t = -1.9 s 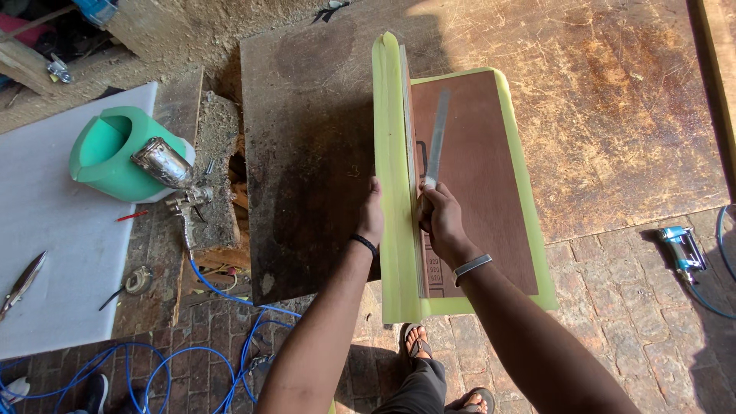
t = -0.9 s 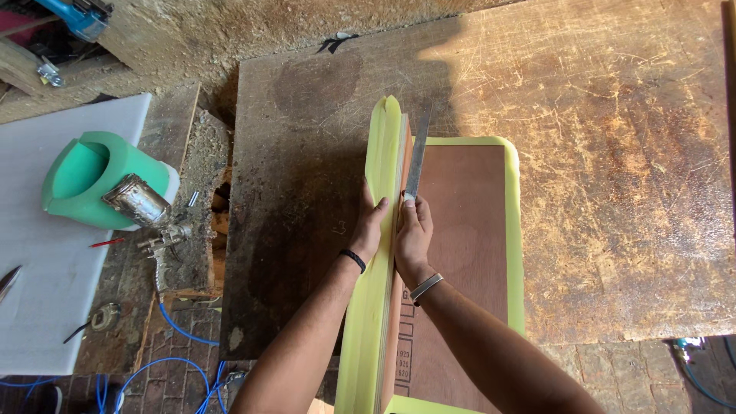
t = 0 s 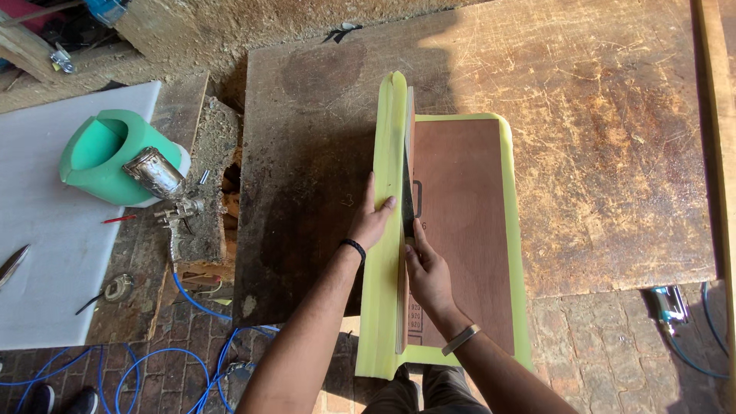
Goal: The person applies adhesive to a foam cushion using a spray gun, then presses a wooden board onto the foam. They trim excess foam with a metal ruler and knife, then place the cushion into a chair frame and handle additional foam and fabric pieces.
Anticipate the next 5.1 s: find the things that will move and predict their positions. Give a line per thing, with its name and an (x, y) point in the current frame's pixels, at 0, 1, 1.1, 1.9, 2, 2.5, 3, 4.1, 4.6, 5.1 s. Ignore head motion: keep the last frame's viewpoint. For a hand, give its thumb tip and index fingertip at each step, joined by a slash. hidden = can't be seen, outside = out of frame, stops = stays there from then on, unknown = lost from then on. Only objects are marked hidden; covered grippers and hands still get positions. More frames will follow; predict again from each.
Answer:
long flat metal blade: (407, 190) (403, 386) (402, 395) (451, 289) (449, 267) (418, 114) (386, 77) (427, 174) (401, 96) (394, 111)
L-shaped plywood panel padded with yellow foam: (439, 230) (438, 247) (439, 248) (442, 236) (440, 232) (433, 227) (431, 224) (437, 234) (429, 221) (429, 221)
left hand: (394, 196)/(372, 169) (389, 241)/(367, 212) (388, 240)/(366, 211) (390, 239)/(377, 215) (391, 223)/(375, 200) (385, 172)/(368, 156) (379, 178)/(358, 162) (389, 195)/(367, 175) (398, 167)/(364, 149) (404, 181)/(357, 149)
right hand: (409, 244)/(418, 216) outside outside (478, 361)/(459, 368) (470, 330)/(468, 345) (432, 165)/(436, 147) (397, 115)/(399, 100) (460, 224)/(453, 222) (415, 143)/(417, 129) (410, 142)/(410, 128)

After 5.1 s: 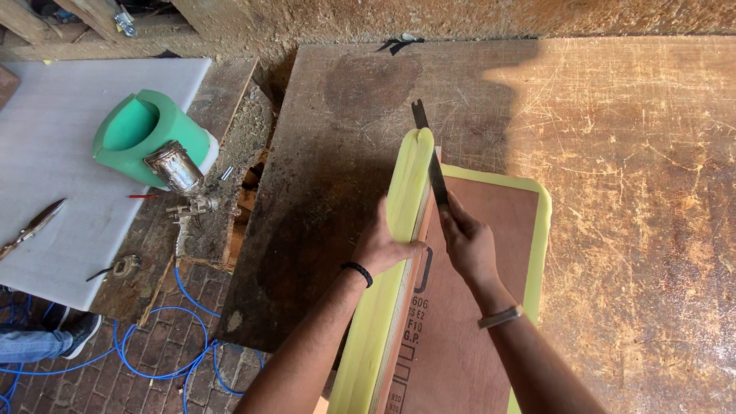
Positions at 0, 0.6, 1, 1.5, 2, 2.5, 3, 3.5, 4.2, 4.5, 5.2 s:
long flat metal blade: (435, 167) (431, 162) (430, 176) (422, 200) (420, 243) (412, 274) (409, 298) (406, 294) (410, 344) (408, 331) (397, 375)
left hand: (426, 246)/(385, 193) (427, 247)/(388, 188) (429, 245)/(391, 186) (405, 218)/(393, 194) (393, 202)/(395, 192) (404, 327)/(358, 263) (402, 356)/(364, 281) (403, 379)/(363, 299) (407, 375)/(367, 291) outside/(360, 339) outside/(349, 322)
right hand: (444, 208)/(449, 189) (437, 188)/(441, 171) (439, 208)/(440, 191) (428, 226)/(430, 208) (436, 303)/(438, 277) (427, 331)/(429, 303) (429, 368)/(434, 339) (416, 334)/(419, 308) (434, 408)/(433, 375) (415, 361)/(419, 334) outside/(423, 405)

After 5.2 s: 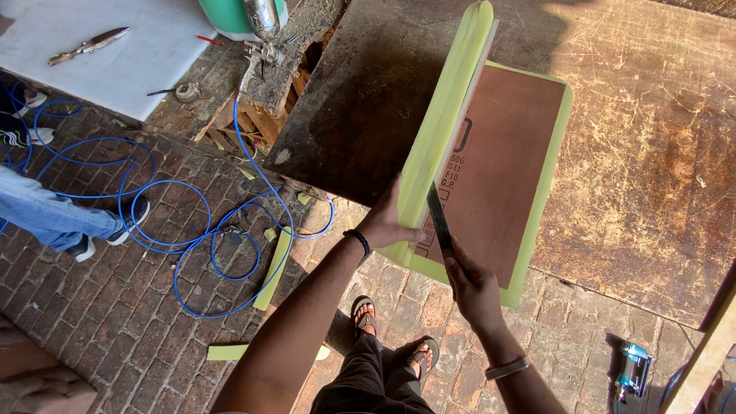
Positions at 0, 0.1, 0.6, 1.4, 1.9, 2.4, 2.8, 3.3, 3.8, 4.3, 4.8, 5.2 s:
long flat metal blade: (435, 205) (439, 207) (431, 194) (410, 205) (403, 240) (394, 280) (392, 280) (396, 279) (400, 286) (399, 317) (426, 244) (448, 192)
yellow foam strip with a tapered end: hidden hidden hidden hidden hidden hidden hidden (431, 150) (435, 152) (416, 170) (285, 204) (256, 216)
left hand: (427, 235)/(395, 170) (428, 235)/(396, 175) (424, 236)/(382, 218) (410, 223)/(375, 203) (399, 236)/(389, 226) (405, 242)/(399, 234) (411, 252)/(396, 217) (374, 219)/(373, 203) (414, 207)/(406, 167) (376, 211)/(386, 186) (252, 245)/(257, 239) (287, 263)/(275, 252)
right hand: (448, 253)/(449, 234) (454, 260)/(455, 241) (437, 223)/(437, 205) (414, 236)/(416, 218) (404, 275)/(410, 252) (391, 335)/(399, 308) (387, 342)/(395, 318) (390, 353)/(404, 326) (397, 359)/(410, 331) (411, 395)/(419, 371) (439, 329)/(441, 317) (476, 267)/(471, 259)

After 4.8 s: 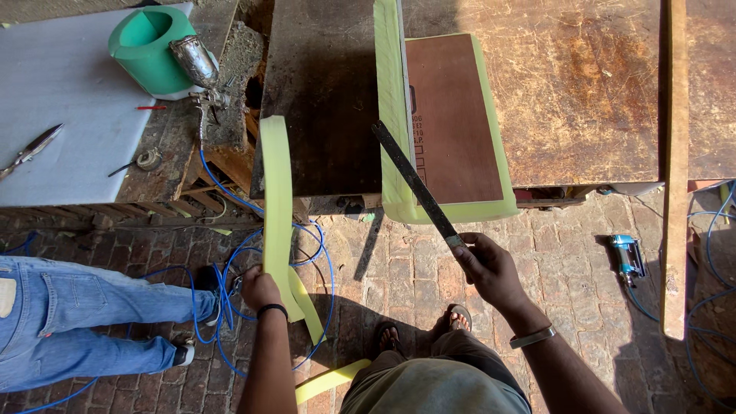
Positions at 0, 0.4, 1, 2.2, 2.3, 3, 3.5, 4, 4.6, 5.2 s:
long flat metal blade: (417, 187) (417, 138) (390, 144) (363, 162) (360, 167) (349, 173) (361, 178) (382, 181) (370, 185) (384, 190)
yellow foam strip with a tapered end: (277, 219) (254, 238) (330, 250) stops
left hand: (260, 266)/(263, 261) (301, 267)/(285, 265) (377, 181)/(343, 189) (339, 181)/(320, 184) (339, 181)/(321, 185) (342, 180)/(321, 185) (343, 179)/(324, 186) (344, 183)/(327, 190) (367, 174)/(327, 178) (366, 174)/(335, 177)
right hand: (457, 250)/(455, 243) (465, 187)/(458, 185) (451, 192)/(443, 177) (427, 191)/(416, 173) (425, 193)/(413, 176) (416, 195)/(395, 177) (425, 191)/(403, 179) (439, 195)/(415, 179) (403, 189)/(380, 181) (431, 197)/(405, 186)

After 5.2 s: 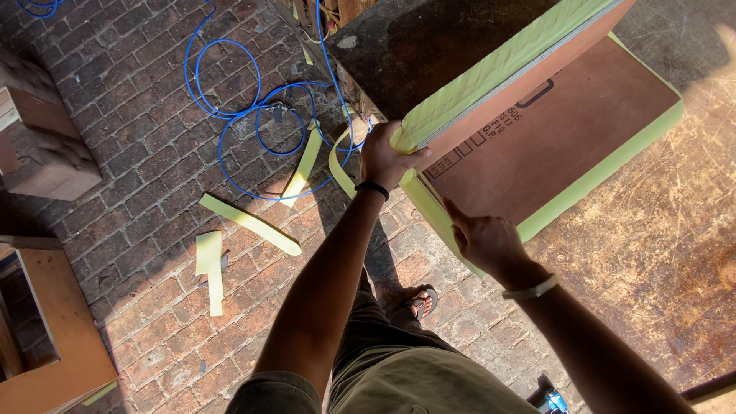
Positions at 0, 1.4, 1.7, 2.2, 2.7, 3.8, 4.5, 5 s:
long flat metal blade: (428, 182) (441, 199) (432, 186) (479, 262) (507, 302) (444, 204) (454, 212) (445, 211)
left hand: (429, 153)/(405, 126) (430, 155)/(381, 110) (435, 154)/(406, 106) (433, 152)/(411, 107) (399, 147)/(349, 111) (414, 174)/(396, 158) (440, 174)/(398, 147) (444, 173)/(402, 145)
right hand: (454, 231)/(446, 199) (471, 248)/(460, 218) (456, 231)/(450, 203) (516, 336)/(512, 306) (547, 389)/(550, 353) (470, 250)/(464, 224) (486, 254)/(478, 231) (465, 246)/(460, 222)

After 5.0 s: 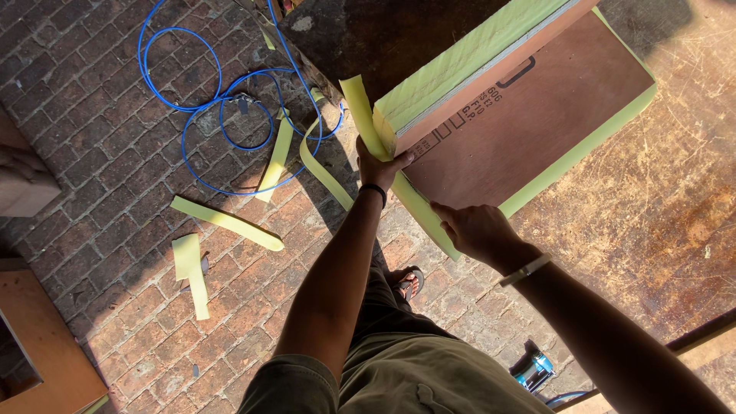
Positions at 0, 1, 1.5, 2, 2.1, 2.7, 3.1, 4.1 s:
long flat metal blade: (419, 193) (446, 227) (461, 247) (467, 260) (467, 259) (478, 273) (481, 269) (445, 288)
thick yellow foam strip with a square end: (394, 178) (396, 177) (394, 176) (397, 179) (396, 177) (398, 180) (398, 183) (365, 189)
left hand: (414, 154)/(370, 129) (412, 149)/(367, 120) (410, 148)/(362, 118) (409, 149)/(362, 119) (410, 151)/(362, 120) (412, 153)/(365, 122) (412, 154)/(367, 127) (385, 169)/(339, 137)
right hand: (440, 227)/(435, 203) (484, 274)/(475, 251) (496, 298)/(484, 274) (498, 312)/(488, 283) (500, 310)/(489, 283) (507, 325)/(495, 296) (508, 320)/(495, 290) (482, 328)/(479, 294)

